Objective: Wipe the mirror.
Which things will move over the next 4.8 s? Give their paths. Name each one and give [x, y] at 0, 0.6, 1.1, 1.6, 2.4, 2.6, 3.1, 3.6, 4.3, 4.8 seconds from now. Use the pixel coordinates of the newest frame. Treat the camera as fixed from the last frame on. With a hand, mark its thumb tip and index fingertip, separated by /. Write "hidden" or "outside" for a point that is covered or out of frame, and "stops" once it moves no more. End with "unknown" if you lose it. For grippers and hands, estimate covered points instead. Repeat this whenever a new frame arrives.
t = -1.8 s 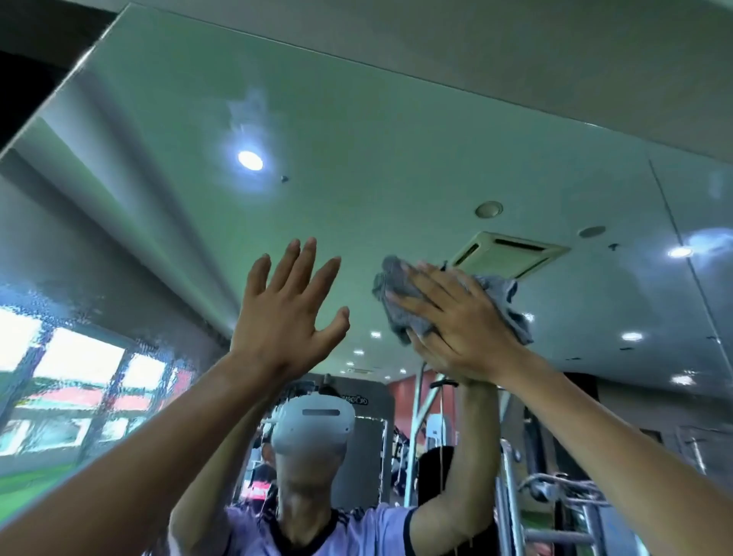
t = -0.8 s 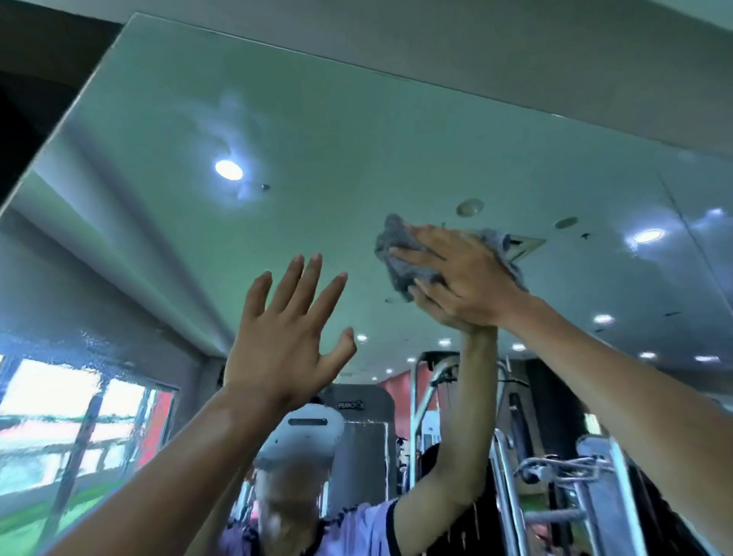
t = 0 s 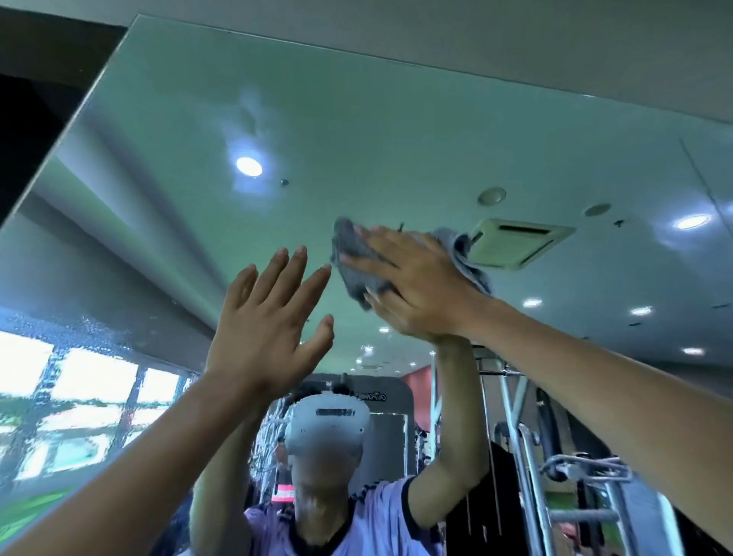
gray cleaning cloth: [405, 263] [429, 230] [456, 247] [412, 286] [420, 389] [454, 417] [457, 399] [442, 466] outside outside
left hand: [324, 316]/[319, 265] [319, 326]/[310, 275] [305, 346]/[294, 292] [294, 356]/[283, 301] [292, 405]/[283, 340] [291, 413]/[280, 347] [268, 495]/[262, 418] outside/[263, 473] outside outside
right hand: [376, 286]/[346, 253] [397, 248]/[374, 216] [409, 256]/[403, 222] [362, 289]/[354, 249] [361, 404]/[352, 344] [416, 450]/[383, 400] [404, 418]/[387, 366] [376, 468]/[375, 404] outside outside

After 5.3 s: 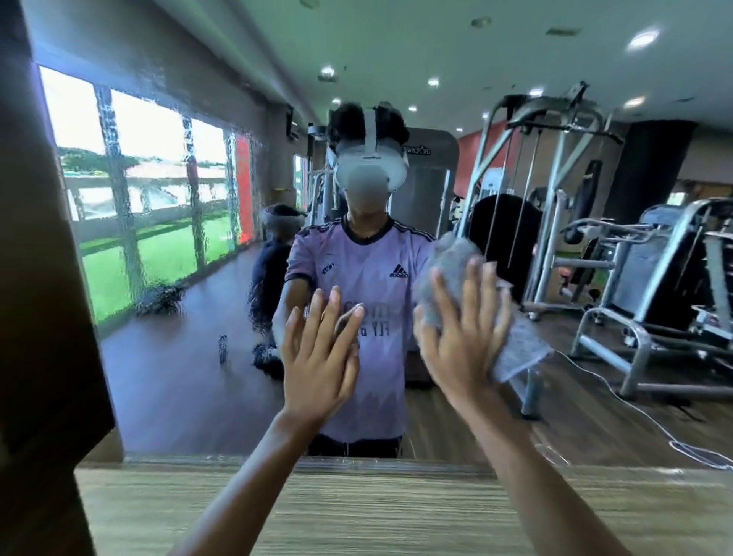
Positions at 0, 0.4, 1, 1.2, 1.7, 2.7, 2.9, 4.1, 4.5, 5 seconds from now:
gray cleaning cloth: [475, 312] [496, 344] [409, 424] [472, 353] [497, 249] [457, 90] outside outside outside outside
left hand: [348, 338]/[351, 301] [344, 344]/[348, 308] [336, 356]/[343, 321] [337, 356]/[343, 321] [347, 295]/[351, 252] [323, 105]/[319, 38] [315, 19]/outside outside outside outside
right hand: [416, 319]/[420, 283] [432, 345]/[438, 312] [394, 427]/[377, 415] [432, 344]/[421, 318] [445, 249]/[454, 203] [434, 123]/[386, 101] outside outside outside outside

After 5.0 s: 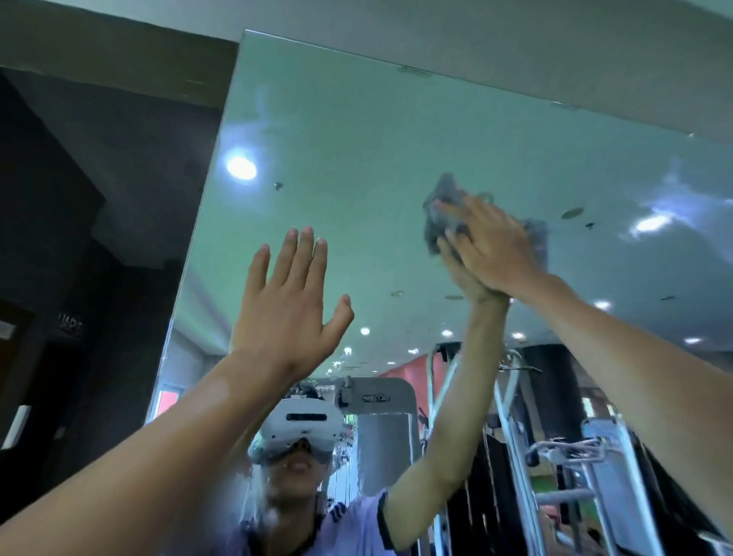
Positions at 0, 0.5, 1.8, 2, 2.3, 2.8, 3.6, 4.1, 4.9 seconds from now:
gray cleaning cloth: [481, 226] [463, 215] [467, 232] [421, 315] [456, 262] [455, 316] [471, 335] [452, 438] [493, 495]
left hand: [343, 293]/[315, 236] [350, 326]/[323, 273] [346, 341]/[321, 285] [342, 350]/[319, 296] [335, 361]/[322, 310] [338, 401]/[324, 344] [329, 428]/[318, 366] [324, 479]/[312, 411] outside/[301, 485]
right hand: [451, 219]/[442, 195] [430, 204]/[424, 180] [429, 234]/[418, 204] [404, 342]/[371, 307] [413, 259]/[401, 223] [409, 352]/[381, 310] [412, 366]/[391, 317] [401, 465]/[374, 413] [424, 492]/[420, 432]

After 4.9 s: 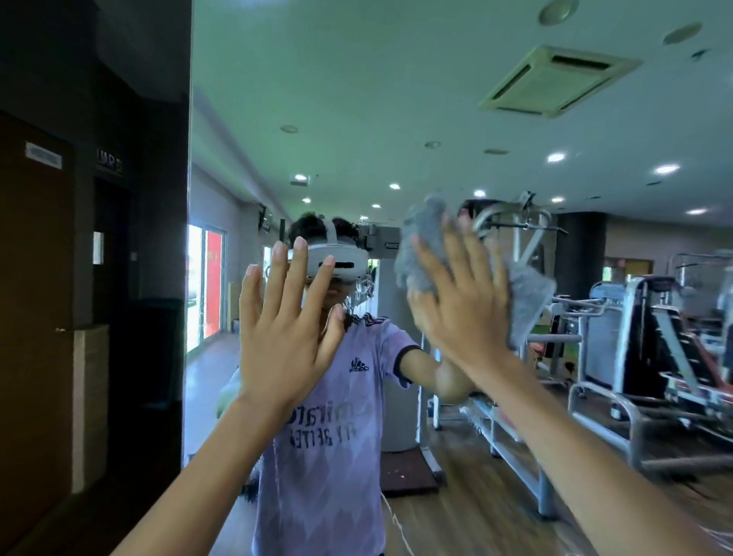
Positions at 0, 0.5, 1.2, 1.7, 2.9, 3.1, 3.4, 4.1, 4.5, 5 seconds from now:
gray cleaning cloth: [470, 275] [430, 348] [466, 409] [447, 507] [457, 408] [395, 458] [441, 341] [433, 338] [439, 306] [463, 219]
left hand: [330, 305]/[317, 256] [324, 356]/[313, 309] [311, 463]/[303, 416] [308, 496]/[303, 448] [303, 450]/[297, 399] [309, 448]/[299, 397] [316, 404]/[307, 353] [310, 343]/[305, 292] [320, 296]/[311, 243] [305, 263]/[280, 200]
right hand: [416, 273]/[417, 226] [391, 377]/[371, 341] [422, 406]/[412, 369] [389, 548]/[379, 513] [408, 408]/[402, 372] [365, 475]/[349, 442] [393, 337]/[397, 292] [406, 327]/[379, 300] [413, 308]/[380, 278] [425, 230]/[402, 185]

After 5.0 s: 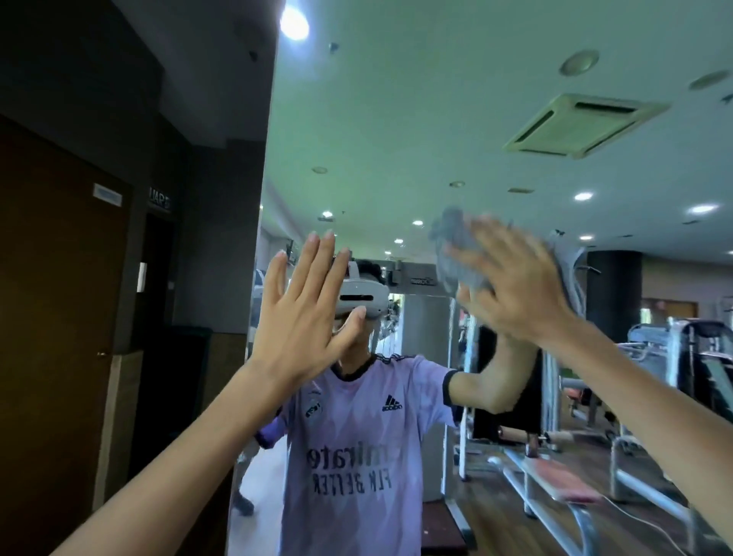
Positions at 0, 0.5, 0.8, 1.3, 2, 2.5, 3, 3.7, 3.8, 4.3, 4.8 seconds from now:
gray cleaning cloth: [506, 264] [505, 167] [477, 191] [472, 81] [344, 82] [336, 106] [371, 162] [387, 113] [332, 167] [335, 235] [379, 212]
left hand: [356, 301]/[335, 244] [365, 235]/[342, 180] [355, 177]/[336, 119] [330, 153]/[305, 102] [295, 174]/[266, 128] [291, 198]/[260, 156] [288, 208]/[261, 163] [277, 239]/[258, 193] [278, 242]/[260, 199] [265, 278]/[254, 245] [259, 299]/[254, 276]
right hand: [469, 272]/[447, 232] [463, 169]/[450, 128] [443, 216]/[414, 181] [439, 85]/[419, 54] [303, 100]/[277, 72] [313, 137]/[284, 107] [350, 190]/[314, 173] [333, 137]/[317, 93] [302, 192]/[271, 157] [325, 249]/[290, 240] [354, 239]/[318, 217]

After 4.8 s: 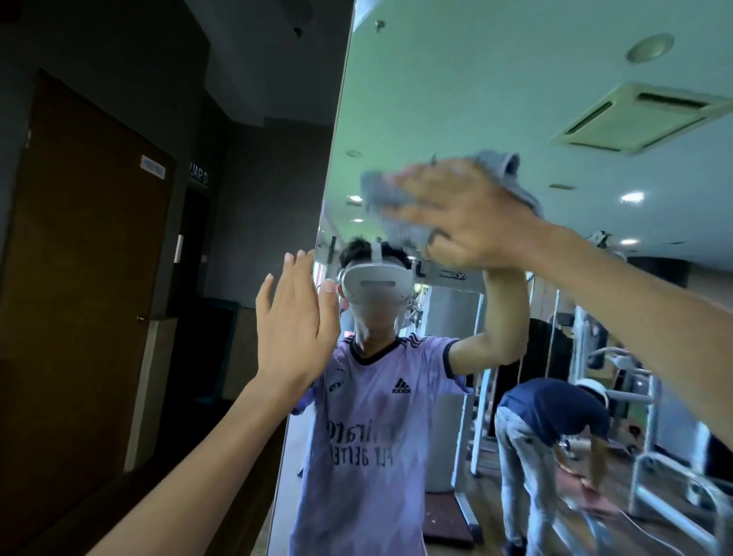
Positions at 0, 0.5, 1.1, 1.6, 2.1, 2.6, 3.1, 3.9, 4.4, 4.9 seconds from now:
gray cleaning cloth: [449, 202] [430, 205] [399, 330] [423, 320] [402, 314] [435, 318] [428, 358] [353, 419] [367, 478] [364, 518]
left hand: [319, 283]/[312, 258] [316, 319]/[308, 297] [320, 350]/[313, 326] [305, 385]/[302, 381] [310, 405]/[308, 399] [309, 424]/[302, 412] [304, 438]/[300, 424] outside/[274, 546] outside outside
right hand: [419, 228]/[383, 202] [378, 238]/[354, 201] [382, 344]/[348, 325] [404, 348]/[363, 331] [370, 330]/[337, 305] [396, 325]/[378, 277] [369, 382]/[349, 335] [321, 445]/[296, 410] [335, 502]/[310, 462] outside/[299, 532]

